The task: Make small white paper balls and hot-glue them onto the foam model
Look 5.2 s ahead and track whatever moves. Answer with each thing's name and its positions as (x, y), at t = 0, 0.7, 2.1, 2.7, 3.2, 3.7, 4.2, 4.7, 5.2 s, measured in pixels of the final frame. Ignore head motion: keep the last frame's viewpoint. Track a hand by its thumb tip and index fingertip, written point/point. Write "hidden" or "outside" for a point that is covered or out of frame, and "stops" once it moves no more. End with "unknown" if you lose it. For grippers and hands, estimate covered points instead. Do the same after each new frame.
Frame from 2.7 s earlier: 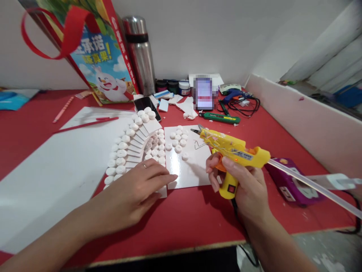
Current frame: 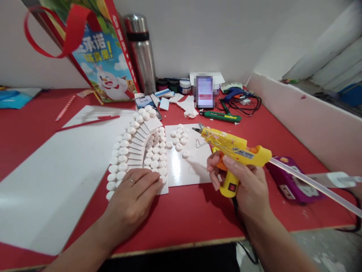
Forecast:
yellow hot glue gun: (234, 152) (234, 152) (233, 149) (230, 149) (229, 147) (228, 147) (228, 147) (241, 145) (249, 145)
left hand: (151, 185)/(163, 183) (155, 185)/(166, 184) (144, 186)/(154, 182) (146, 187)/(154, 183) (141, 185)/(148, 178) (138, 182)/(149, 178) (123, 178)/(131, 169) (182, 153)/(186, 151) (166, 142)/(173, 143)
right hand: (224, 157)/(216, 163) (222, 157)/(215, 163) (223, 155)/(215, 162) (221, 155)/(213, 161) (221, 152)/(215, 160) (220, 153)/(214, 159) (220, 152)/(214, 158) (230, 149)/(222, 156) (237, 149)/(226, 156)

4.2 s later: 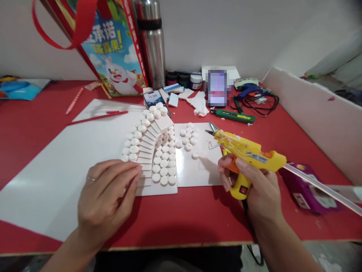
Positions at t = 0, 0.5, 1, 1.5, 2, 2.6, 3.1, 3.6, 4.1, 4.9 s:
yellow hot glue gun: (245, 153) (260, 153) (270, 154) (271, 152) (268, 151) (266, 150) (264, 151) (265, 150) (264, 150) (264, 161)
left hand: (134, 178)/(143, 170) (192, 155)/(197, 152) (177, 143)/(182, 143) (165, 151)/(171, 155) (177, 145)/(181, 150) (185, 142)/(185, 145) (189, 143)/(194, 136) (184, 142)/(184, 148) (182, 144)/(185, 148) (180, 157)/(179, 151)
right hand: (236, 158)/(228, 164) (248, 155)/(238, 162) (255, 156)/(243, 162) (258, 156)/(245, 163) (256, 155)/(244, 160) (255, 156)/(242, 159) (253, 155)/(241, 157) (253, 155)/(241, 162) (253, 155)/(241, 162) (253, 167)/(239, 166)

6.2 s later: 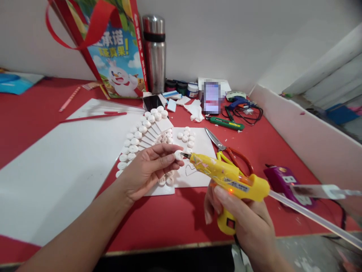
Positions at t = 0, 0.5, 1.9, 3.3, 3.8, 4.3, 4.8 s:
yellow hot glue gun: (227, 177) (229, 177) (227, 179) (227, 144) stops
small white paper ball: (179, 155) (178, 154) (178, 154) (153, 188) stops
left hand: (178, 156)/(178, 149) (178, 157)/(177, 149) (177, 156)/(176, 148) (147, 192)/(153, 185) (147, 193)/(156, 186) (143, 197)/(151, 187) (144, 195)/(154, 187)
right hand: (214, 188)/(218, 212) (216, 186)/(221, 215) (213, 188)/(219, 217) (221, 148)/(210, 156) stops

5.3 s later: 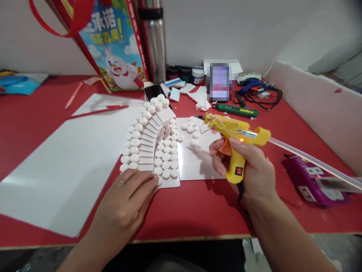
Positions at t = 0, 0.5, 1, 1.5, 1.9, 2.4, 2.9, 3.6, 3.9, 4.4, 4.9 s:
yellow hot glue gun: (238, 131) (238, 132) (254, 128) (272, 128) (276, 127) (273, 128) (268, 127) (249, 129) stops
small white paper ball: hidden hidden hidden hidden hidden hidden (182, 135) (136, 152) (139, 153) (165, 188) (175, 185)
left hand: (148, 187)/(159, 180) (149, 189)/(159, 178) (142, 145)/(151, 135) (190, 116)/(196, 120) (192, 112)/(198, 113) (193, 117)/(193, 118) (182, 136)/(182, 128) (138, 154)/(136, 147) (142, 155)/(139, 148) (161, 191)/(165, 183) (175, 184)/(173, 186)
right hand: (229, 138)/(220, 148) (230, 139)/(221, 148) (247, 134)/(233, 142) (263, 131)/(246, 140) (267, 131)/(249, 140) (263, 131)/(247, 140) (261, 131)/(244, 140) (243, 132)/(232, 140) stops

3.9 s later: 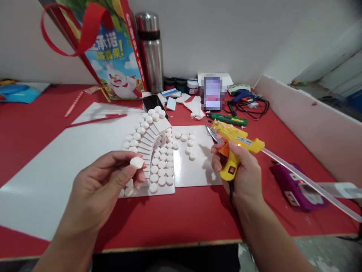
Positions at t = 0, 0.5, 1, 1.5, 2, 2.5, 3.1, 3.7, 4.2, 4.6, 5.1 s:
small white paper ball: (136, 162) (160, 195) (170, 192) (171, 191) (169, 190) (160, 190) (164, 190) (162, 191) (163, 191) (162, 191) (153, 197)
left hand: (139, 164)/(136, 158) (156, 198)/(161, 190) (170, 191)/(168, 192) (171, 190)/(170, 191) (169, 189)/(169, 189) (157, 189)/(159, 186) (158, 192)/(163, 186) (155, 194)/(159, 188) (159, 194)/(159, 186) (161, 193)/(157, 187) (149, 198)/(150, 191)

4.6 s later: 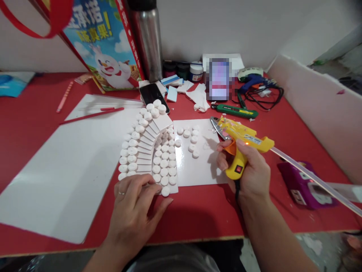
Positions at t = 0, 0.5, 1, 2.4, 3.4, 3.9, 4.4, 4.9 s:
yellow hot glue gun: (243, 136) (243, 136) (251, 156) (235, 197) (226, 161) (228, 156) stops
small white paper ball: (165, 191) (156, 202) (140, 181) (170, 174) (158, 195) (164, 190) stops
left hand: (164, 193)/(160, 189) (152, 201)/(152, 197) (136, 182)/(137, 174) (171, 173)/(173, 170) (159, 200)/(156, 191) (163, 193)/(165, 193) (162, 196)/(163, 190) (159, 194)/(164, 193)
right hand: (238, 139)/(227, 147) (238, 139)/(228, 147) (239, 165)/(225, 173) (218, 207)/(231, 250) (218, 168)/(213, 185) (223, 161)/(215, 174) stops

